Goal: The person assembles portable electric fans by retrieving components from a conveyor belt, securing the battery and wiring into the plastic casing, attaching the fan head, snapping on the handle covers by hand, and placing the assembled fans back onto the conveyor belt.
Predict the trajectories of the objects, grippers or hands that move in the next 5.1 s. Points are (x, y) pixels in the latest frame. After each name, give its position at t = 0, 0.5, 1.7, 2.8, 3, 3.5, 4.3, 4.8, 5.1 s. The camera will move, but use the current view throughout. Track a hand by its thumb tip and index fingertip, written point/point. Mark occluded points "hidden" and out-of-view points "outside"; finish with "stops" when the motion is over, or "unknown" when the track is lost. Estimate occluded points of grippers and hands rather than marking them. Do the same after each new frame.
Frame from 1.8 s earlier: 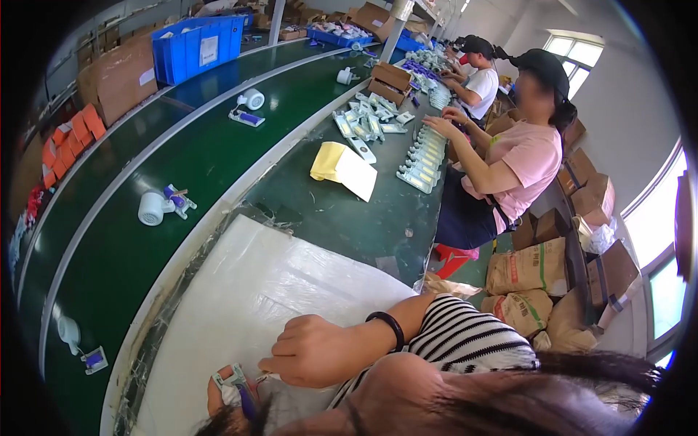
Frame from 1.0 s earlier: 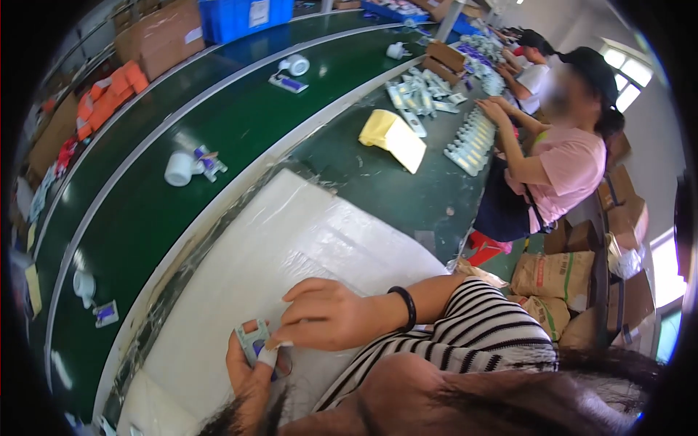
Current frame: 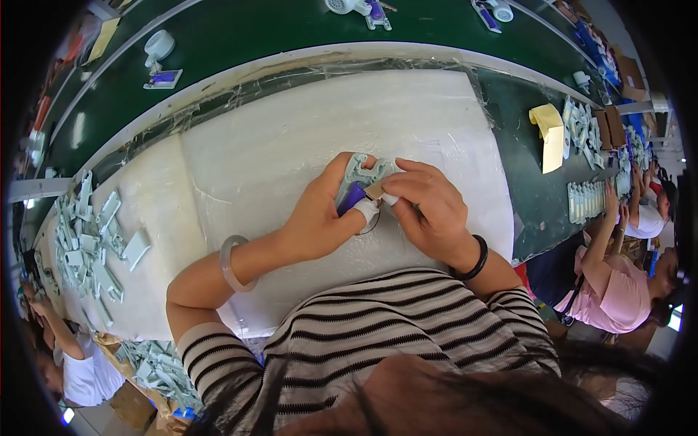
mint fan assembly with purple battery: (362, 185) (362, 188) (356, 183) outside stops
mint fan assembly with purple battery: (358, 8) (358, 8) (358, 8) (279, 13) (287, 16) (268, 59) (361, 171) (336, 140) (354, 150)
left hand: (366, 205)/(371, 165) (372, 211)/(373, 170) (371, 198)/(380, 170) (257, 13)/outside (267, 13)/outside (280, 20)/(276, 31) (356, 175)/(388, 124) (351, 142)/(352, 108) (368, 114)/(385, 127)
right hand: (397, 194)/(390, 187) (394, 196)/(389, 186) (384, 200)/(383, 190) (381, 199)/(366, 169) (383, 200)/(370, 172) (370, 196)/(361, 163) (393, 176)/(372, 194) (398, 182)/(393, 178) (425, 164)/(431, 154)

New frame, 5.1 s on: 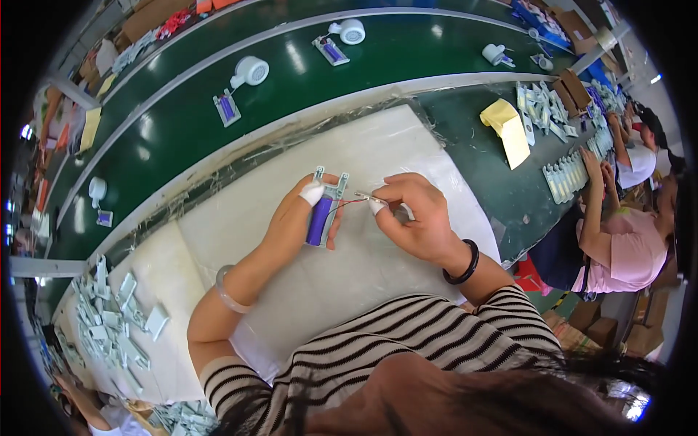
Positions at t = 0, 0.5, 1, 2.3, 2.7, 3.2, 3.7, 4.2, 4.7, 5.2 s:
mint fan assembly with purple battery: (329, 207) (330, 215) (333, 217) (331, 224) (334, 221) (329, 225) (315, 142) (340, 67) stops
mint fan assembly with purple battery: (341, 38) (341, 38) (341, 38) (341, 38) (341, 38) (341, 38) (341, 38) (259, 60) (246, 68) (333, 193)
left hand: (318, 180)/(340, 184) (345, 213)/(343, 189) (348, 228)/(347, 194) (351, 233)/(354, 196) (358, 226)/(359, 195) (353, 221)/(360, 195) (303, 99)/(316, 112) (257, 81)/(235, 82) (237, 91)/(232, 83) (312, 198)/(315, 175)
right hand: (381, 207)/(380, 197) (380, 211)/(373, 201) (373, 219)/(369, 211) (368, 219)/(361, 210) (371, 219)/(363, 212) (369, 223)/(360, 216) (367, 224)/(355, 195) (354, 239)/(337, 217) (346, 246)/(329, 227) (358, 220)/(350, 180)

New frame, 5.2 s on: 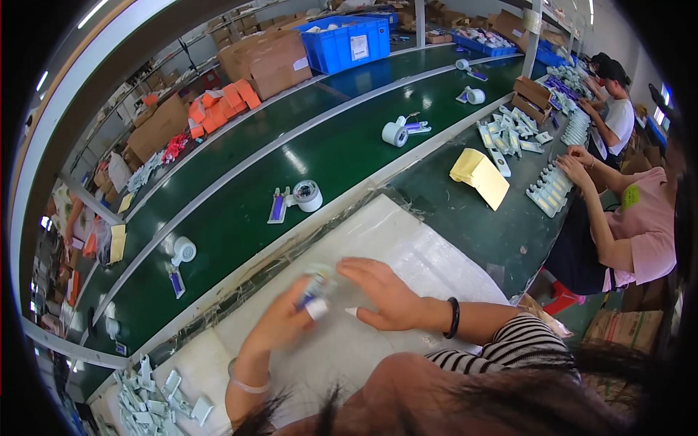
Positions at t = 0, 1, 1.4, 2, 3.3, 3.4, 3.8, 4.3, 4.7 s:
mint fan assembly with purple battery: (315, 290) (295, 303) (299, 297) (305, 303) stops
left hand: (316, 295)/(317, 276) (329, 297)/(335, 285) (332, 289)/(336, 277) (342, 310)/(342, 282) (352, 316)/(350, 289) (352, 316)/(350, 289) (353, 316)/(350, 288) (355, 311)/(351, 292) (357, 310)/(353, 291)
right hand: (359, 305)/(341, 275) (371, 324)/(360, 320) (376, 287)/(365, 283) (367, 297)/(358, 293) (365, 305)/(357, 300) stops

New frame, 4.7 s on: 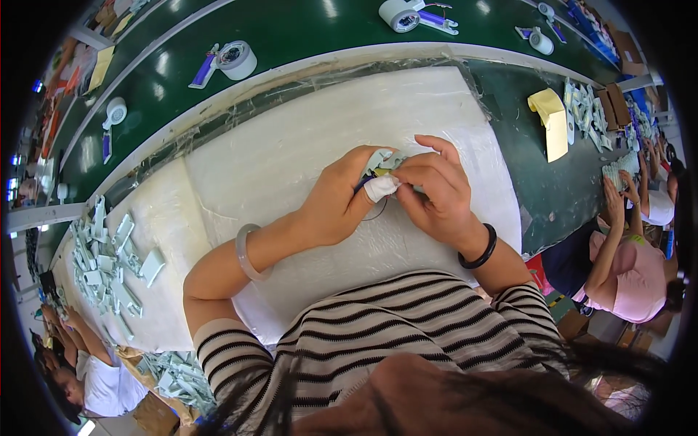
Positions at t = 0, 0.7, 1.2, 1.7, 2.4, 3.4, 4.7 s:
mint fan assembly with purple battery: (380, 170) (382, 171) (384, 173) (385, 171) (384, 172) (388, 174) (390, 181)
left hand: (391, 184)/(390, 157) (392, 188)/(399, 156) (389, 191)/(398, 161) (385, 187)/(398, 158) (395, 192)/(396, 162) (391, 189)/(397, 164) (383, 197)/(392, 172)
right hand: (401, 182)/(400, 176) (403, 183)/(398, 180) (400, 184)/(398, 181) (401, 183)/(398, 182) (402, 185)/(400, 182) (398, 187)/(398, 183) (394, 201)/(391, 141)

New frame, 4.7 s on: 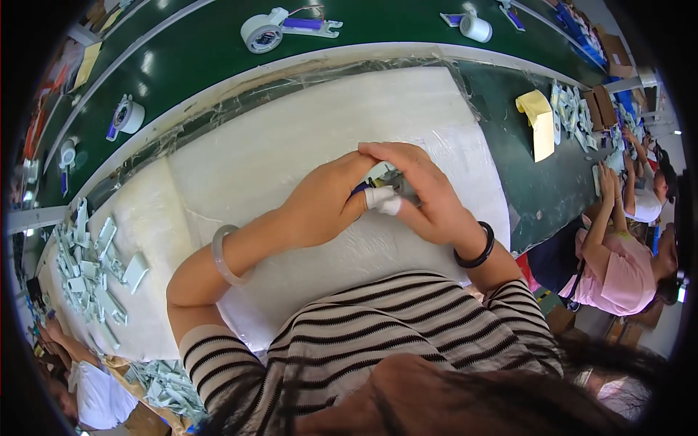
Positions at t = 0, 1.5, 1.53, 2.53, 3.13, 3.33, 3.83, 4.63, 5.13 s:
mint fan assembly with purple battery: (382, 180) (381, 165) (380, 167) (359, 161) (363, 164) (363, 165) (365, 166) (367, 169) (370, 167)
left hand: (373, 196)/(383, 171) (375, 168)/(389, 137) (374, 167)/(388, 138) (352, 153)/(364, 131) (364, 181)/(374, 142) (366, 182)/(376, 143) (366, 187)/(372, 145) (371, 190)/(379, 145) (375, 183)/(378, 144)
right hand: (386, 200)/(384, 139) (381, 181)/(380, 178) (380, 180)/(381, 177) (402, 170)/(399, 162) (391, 177)/(386, 167) stops

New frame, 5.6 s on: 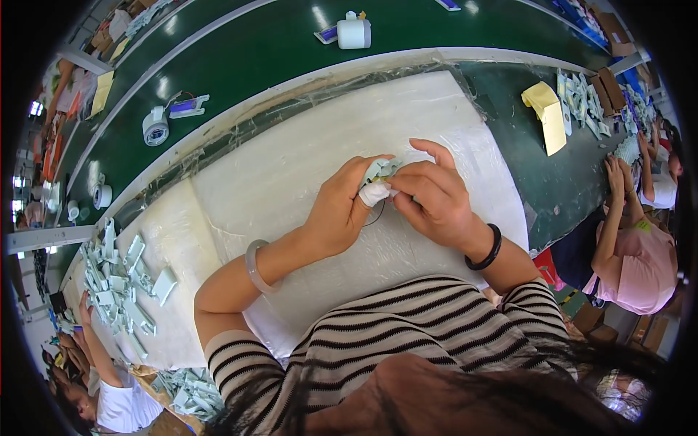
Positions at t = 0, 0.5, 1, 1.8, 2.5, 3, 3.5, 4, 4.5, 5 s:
mint fan assembly with purple battery: (378, 177) (375, 170) (372, 167) (202, 89) (149, 114) stops
mint fan assembly with purple battery: (167, 119) (167, 119) (167, 119) (167, 119) (141, 127) (399, 165) (408, 166) (405, 166) (361, 151) (368, 176)
left hand: (380, 189)/(389, 161) (387, 175)/(382, 162) (361, 163)/(354, 155) (199, 69)/(196, 71) (136, 118)/(133, 113) (374, 164)/(389, 133) (394, 162)/(374, 107) (408, 184)/(416, 143) (370, 164)/(364, 124) (371, 175)/(384, 154)
right hand: (397, 192)/(393, 184) (398, 180)/(394, 175) (389, 188)/(387, 150) (402, 182)/(387, 167) (407, 178)/(388, 167) (406, 172)/(403, 142) (433, 151)/(431, 151) (450, 135)/(439, 143) (412, 200)/(407, 188) (413, 174)/(416, 165)

